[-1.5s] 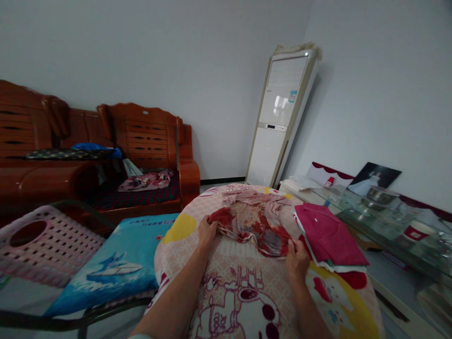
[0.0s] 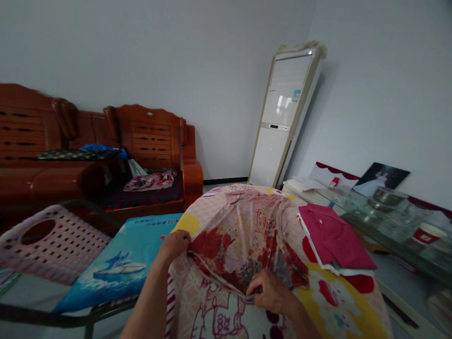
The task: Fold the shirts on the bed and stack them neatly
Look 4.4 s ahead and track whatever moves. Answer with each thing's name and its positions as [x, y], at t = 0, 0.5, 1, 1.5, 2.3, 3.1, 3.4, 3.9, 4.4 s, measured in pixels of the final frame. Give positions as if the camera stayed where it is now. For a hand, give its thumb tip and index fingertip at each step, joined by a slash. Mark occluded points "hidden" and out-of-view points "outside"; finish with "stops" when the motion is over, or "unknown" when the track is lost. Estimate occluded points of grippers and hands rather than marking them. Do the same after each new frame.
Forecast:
left hand: [185, 243]/[190, 245] [201, 237]/[198, 238] [200, 225]/[200, 224] [222, 204]/[221, 206] [221, 198]/[220, 192] [252, 237]/[253, 227] stops
right hand: [257, 299]/[245, 298] [254, 300]/[244, 295] [251, 273]/[247, 278] [253, 266]/[248, 270] [253, 268]/[247, 270] [293, 265]/[290, 251] [303, 261]/[299, 257] [314, 259]/[313, 258] [311, 266]/[311, 262]

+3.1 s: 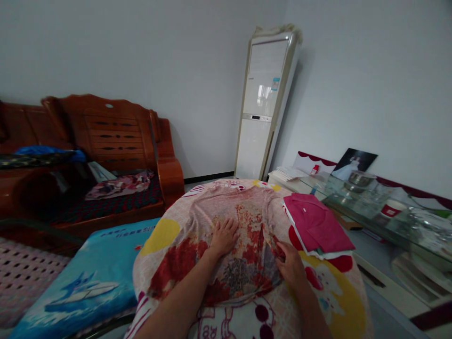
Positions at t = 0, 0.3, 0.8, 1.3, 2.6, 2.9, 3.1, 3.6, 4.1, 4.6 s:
pink and red floral shirt: [230, 237] [229, 237] [231, 238] [231, 238] [239, 239] [240, 242] [239, 243] [238, 243] [247, 239] [252, 241]
left hand: [238, 234]/[239, 223] [240, 236]/[239, 223] [239, 235]/[239, 224] [239, 234]/[239, 223] [238, 234]/[239, 223] [215, 225]/[218, 221] [187, 226]/[188, 221] [183, 233]/[178, 239] [210, 245]/[205, 249] [204, 217]/[207, 211]
right hand: [280, 257]/[276, 243] [289, 251]/[285, 247] [299, 248]/[298, 247] [297, 255]/[296, 251] [276, 241]/[281, 232] [278, 242]/[280, 235] [278, 243]/[281, 235] [278, 241]/[282, 233] [240, 246]/[236, 242] [227, 264]/[220, 254]

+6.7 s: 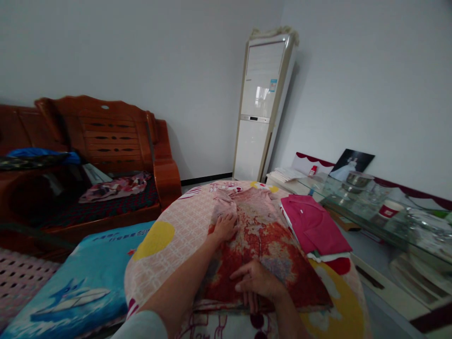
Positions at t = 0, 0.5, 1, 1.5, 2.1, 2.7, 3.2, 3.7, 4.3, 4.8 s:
pink and red floral shirt: [253, 243] [254, 243] [255, 241] [246, 243] [244, 245] [244, 242] [245, 238] [245, 240] [243, 243] [242, 245]
left hand: [239, 227]/[239, 217] [245, 237]/[246, 226] [245, 237]/[246, 226] [246, 237]/[246, 225] [247, 239]/[248, 227] [269, 230]/[271, 225] unknown
right hand: [237, 291]/[229, 282] [295, 248]/[292, 246] [313, 264]/[311, 264] [266, 265]/[263, 266] [263, 259]/[261, 263] [262, 262]/[261, 265] [263, 263]/[261, 267] [277, 291]/[265, 283] [257, 296]/[251, 294] [264, 262]/[262, 267]

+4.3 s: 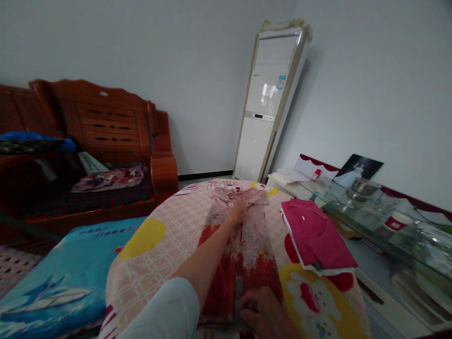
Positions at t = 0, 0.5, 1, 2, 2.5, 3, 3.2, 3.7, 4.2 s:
left hand: [244, 213]/[248, 203] [222, 238]/[223, 226] [220, 239]/[222, 227] [217, 237]/[222, 227] [204, 230]/[204, 231] [204, 233]/[202, 236] [203, 233]/[201, 236] [206, 234]/[202, 237] [200, 230]/[199, 235]
right hand: [248, 312]/[243, 308] [259, 273]/[256, 277] [254, 304]/[251, 299] [239, 271]/[240, 253] [237, 274]/[238, 256] [223, 310]/[219, 311] [218, 318]/[215, 323] [203, 321]/[204, 326] [195, 321]/[199, 331]

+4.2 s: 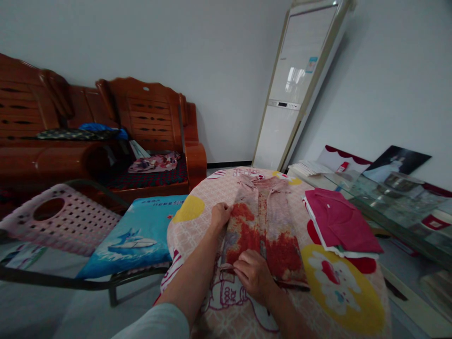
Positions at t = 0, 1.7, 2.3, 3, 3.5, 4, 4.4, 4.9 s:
pink and red floral shirt: [263, 224] [262, 222] [261, 223] [262, 223] [262, 223] [263, 208] [261, 203] [262, 201]
right hand: [235, 268]/[237, 275] [265, 251]/[257, 248] [270, 249]/[265, 247] [276, 279]/[266, 270] [277, 277]/[266, 267] [283, 225]/[276, 226] [279, 212]/[273, 203] [280, 228]/[273, 224]

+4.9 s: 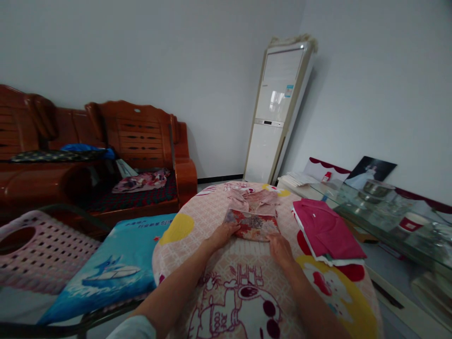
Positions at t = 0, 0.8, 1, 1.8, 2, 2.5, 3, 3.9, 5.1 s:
pink and red floral shirt: [252, 216] [250, 253] [251, 252] [248, 246] [248, 246] [249, 246] [247, 246] [247, 243] [250, 244]
left hand: [231, 234]/[241, 228] [234, 218]/[237, 219] [229, 203]/[227, 202] [226, 204]/[228, 203] [219, 202]/[221, 200] [224, 200]/[223, 200] [221, 203]/[220, 202] [229, 200]/[229, 198] [243, 205]/[248, 204]
right hand: [272, 242]/[265, 238] [265, 244]/[263, 253] [258, 225]/[252, 225] [249, 219]/[244, 216] [248, 220]/[244, 214] [247, 221]/[243, 216] [246, 221]/[242, 216] [242, 226]/[242, 230] [248, 230]/[251, 235]

